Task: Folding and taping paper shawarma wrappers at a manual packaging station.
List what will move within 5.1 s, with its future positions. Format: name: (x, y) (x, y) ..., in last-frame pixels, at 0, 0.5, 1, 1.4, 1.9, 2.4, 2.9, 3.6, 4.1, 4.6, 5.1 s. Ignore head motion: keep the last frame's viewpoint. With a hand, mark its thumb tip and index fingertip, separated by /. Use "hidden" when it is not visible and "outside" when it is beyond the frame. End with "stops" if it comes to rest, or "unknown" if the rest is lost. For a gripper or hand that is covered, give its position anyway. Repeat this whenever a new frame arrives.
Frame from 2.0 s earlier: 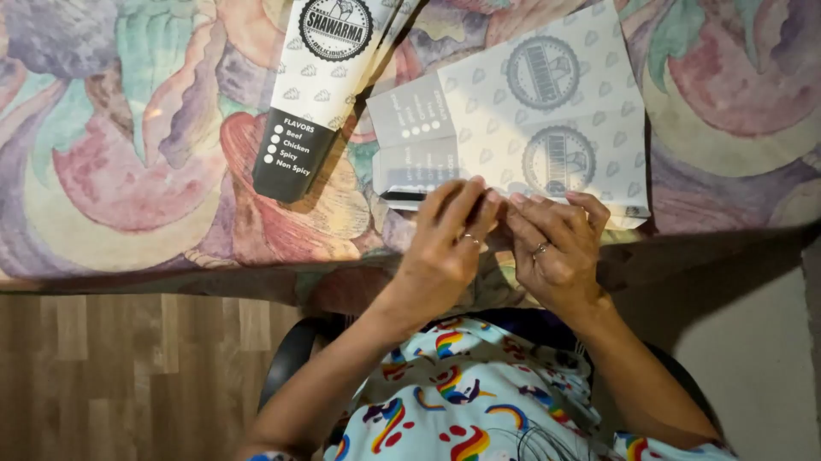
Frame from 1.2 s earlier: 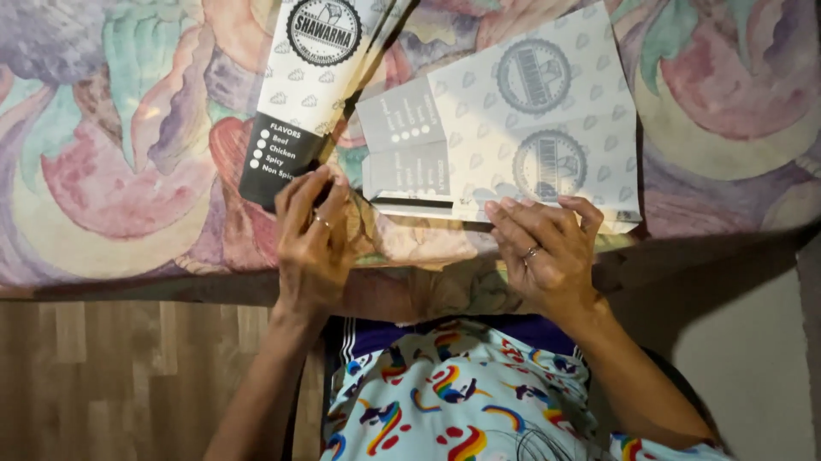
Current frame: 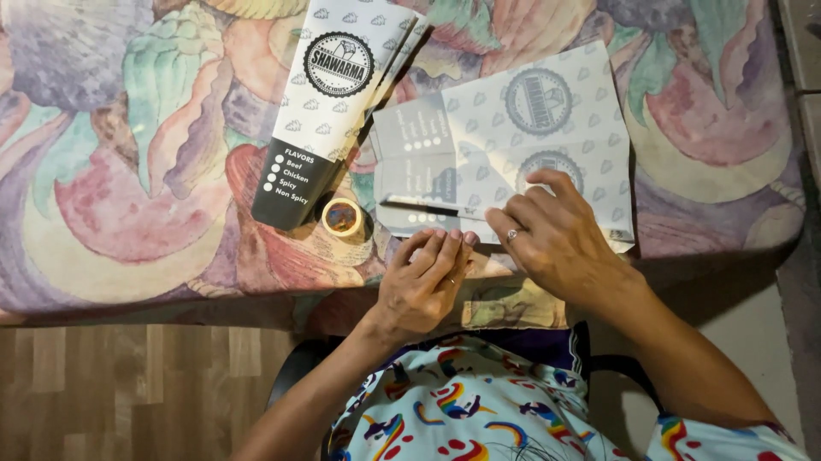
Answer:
printed paper shawarma wrapper: (507, 151) (506, 154) (508, 160) (509, 185) stops
left hand: (470, 262)/(473, 243) (486, 253)/(475, 214) (494, 252)/(475, 213) (486, 249)/(470, 229) (433, 206)/(437, 203) (430, 207)/(435, 200) (434, 207)/(454, 199) (457, 209)/(469, 208) (471, 210)/(477, 202) (467, 211)/(481, 200) (469, 206)/(474, 202)
right hand: (491, 211)/(500, 220) (509, 101)/(515, 94) (502, 75)/(502, 71) (503, 218)/(503, 213) (497, 217)/(503, 219) (584, 235)/(578, 230) (591, 243)/(592, 231) (588, 225)/(591, 228) (594, 240)/(589, 234) (600, 228)/(600, 227) (594, 238)/(591, 234)

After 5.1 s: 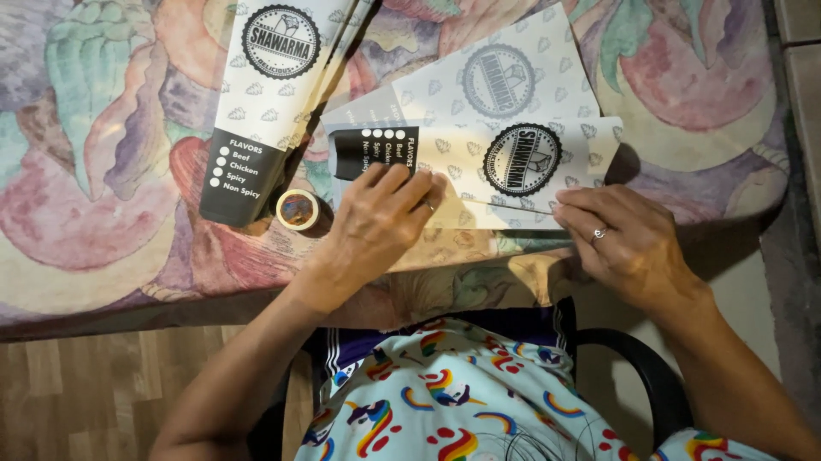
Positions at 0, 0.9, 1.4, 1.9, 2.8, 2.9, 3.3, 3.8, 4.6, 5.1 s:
small cream tape roll: (298, 209) (298, 209) (298, 209) (280, 197) hidden hidden hidden hidden (371, 154) (640, 87)
left hand: (432, 187)/(435, 183) (449, 201)/(446, 194) (495, 285)/(489, 185) (462, 256)/(465, 250) (456, 215)/(480, 191) (457, 217)/(482, 189) (453, 222)/(483, 190) (449, 214)/(478, 194) (448, 245)/(480, 204) (443, 234)/(487, 191)
right hand: (561, 213)/(558, 210) (581, 217)/(537, 206) (557, 219)/(511, 203) (275, 189)/(264, 205) (425, 152)/(394, 132) (479, 143)/(451, 127) (527, 131)/(525, 114) (456, 149)/(435, 129) (366, 156)/(342, 145) (628, 116)/(626, 99)

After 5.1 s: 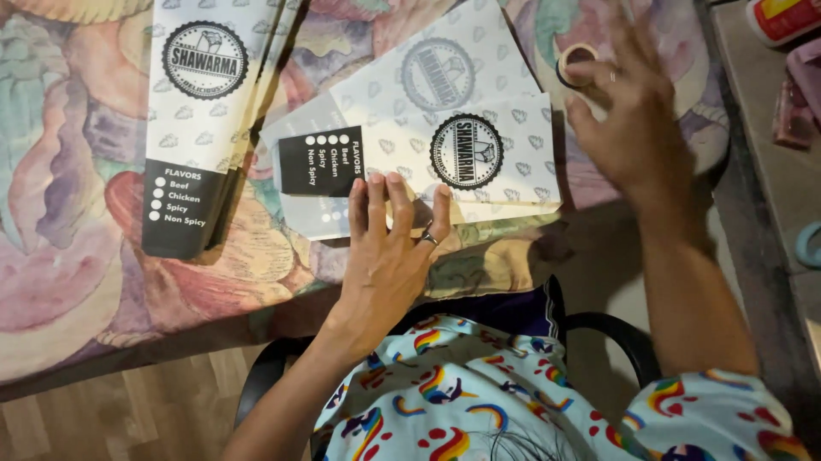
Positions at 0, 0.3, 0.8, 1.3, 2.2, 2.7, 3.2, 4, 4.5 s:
small cream tape roll: (579, 65) (582, 64) (582, 64) (582, 64) (544, 94) (311, 142) (542, 92) (482, 108) (599, 80)
left hand: (408, 236)/(443, 189) (406, 215)/(435, 190) (404, 198)/(408, 201) (466, 245)/(459, 189) (463, 238)/(456, 194) (449, 240)/(455, 190) (436, 215)/(452, 193) (469, 252)/(456, 189) (415, 200)/(437, 186)
right hand: (573, 95)/(569, 79) (527, 199)/(527, 191) (533, 213)/(527, 203) (573, 110)/(597, 95) (535, 125)/(525, 99) (314, 157)/(288, 152) (544, 119)/(538, 95) (479, 121)/(466, 108) (587, 84)/(595, 59)

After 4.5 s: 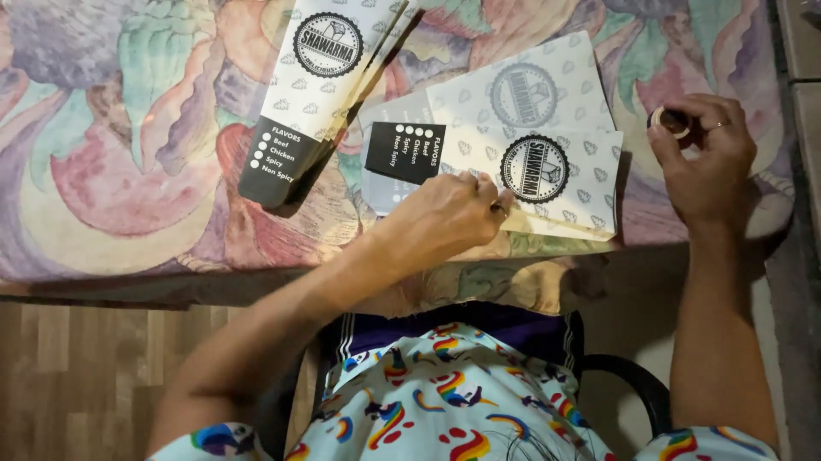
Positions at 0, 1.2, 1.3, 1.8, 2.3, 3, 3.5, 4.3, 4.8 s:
printed paper shawarma wrapper: (489, 163) (323, 81) stops
printed paper shawarma wrapper: (488, 123) (488, 123) (488, 123) (496, 144) stops
left hand: (473, 199)/(496, 191) (344, 115)/(296, 61) (350, 110)/(298, 59) (381, 137)/(403, 124) (460, 223)/(449, 206) (456, 223)/(448, 205) (456, 223)/(445, 208) (459, 222)/(446, 211) (461, 206)/(449, 206)
right hand: (656, 129)/(669, 107) (669, 131)/(676, 106) (667, 134)/(678, 109) (532, 239)/(545, 218) (533, 232)/(536, 216) (538, 223)/(537, 212) (538, 220)/(538, 213) (537, 221)/(537, 215) (496, 222)/(498, 219)

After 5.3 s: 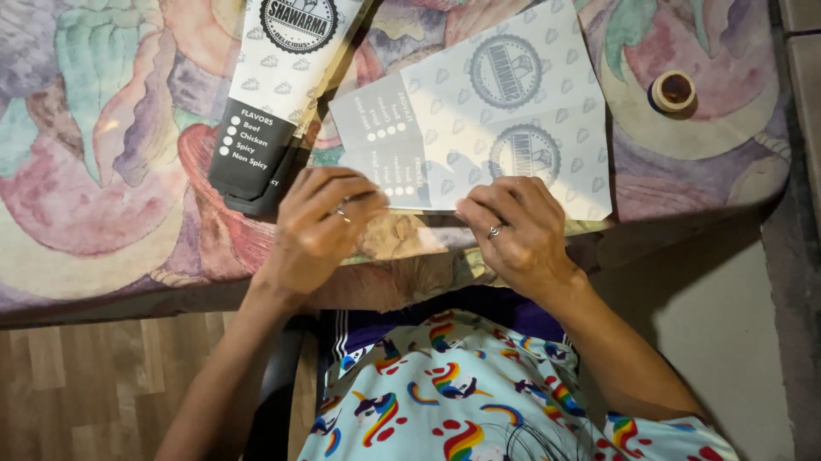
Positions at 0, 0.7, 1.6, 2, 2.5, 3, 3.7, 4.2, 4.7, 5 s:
left hand: (376, 204)/(381, 203) (370, 184)/(359, 195) (366, 186)/(381, 198) (399, 221)/(409, 195) (446, 245)/(451, 195) (446, 275)/(488, 195) (425, 211)/(522, 195) (417, 213)/(522, 194) (393, 211)/(485, 198) (401, 216)/(482, 194)
right hand: (464, 200)/(466, 210) (453, 191)/(465, 196) (461, 196)/(454, 187) (472, 192)/(471, 192) (497, 199)/(498, 192) (520, 201)/(529, 196) (535, 196)/(541, 196) (562, 197)/(571, 195) (580, 197)/(599, 182) (662, 143)/(669, 134)

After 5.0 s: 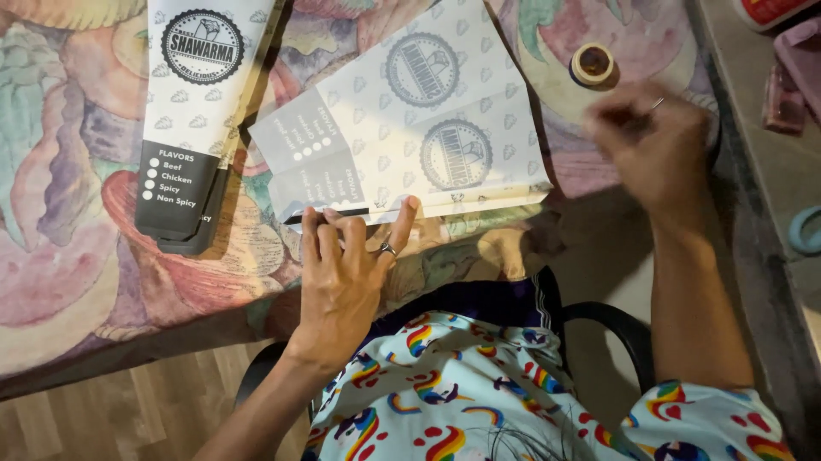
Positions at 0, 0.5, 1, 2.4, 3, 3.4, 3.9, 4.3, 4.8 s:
small cream tape roll: (593, 64) (451, 207) (482, 202) (415, 207) (350, 211) (353, 211) (276, 220) (305, 211) (313, 218)
left hand: (339, 234)/(410, 200) (349, 234)/(405, 197) (332, 227)/(406, 195) (391, 249)/(358, 210) (392, 251)/(360, 200) (380, 224)/(364, 193) (292, 231)/(276, 201) (316, 226)/(313, 205) (330, 227)/(330, 213)
right hand: (586, 121)/(589, 111) (464, 227)/(431, 209) (496, 223)/(458, 205) (404, 233)/(386, 207) (366, 221)/(337, 150) (417, 215)/(407, 205) stops

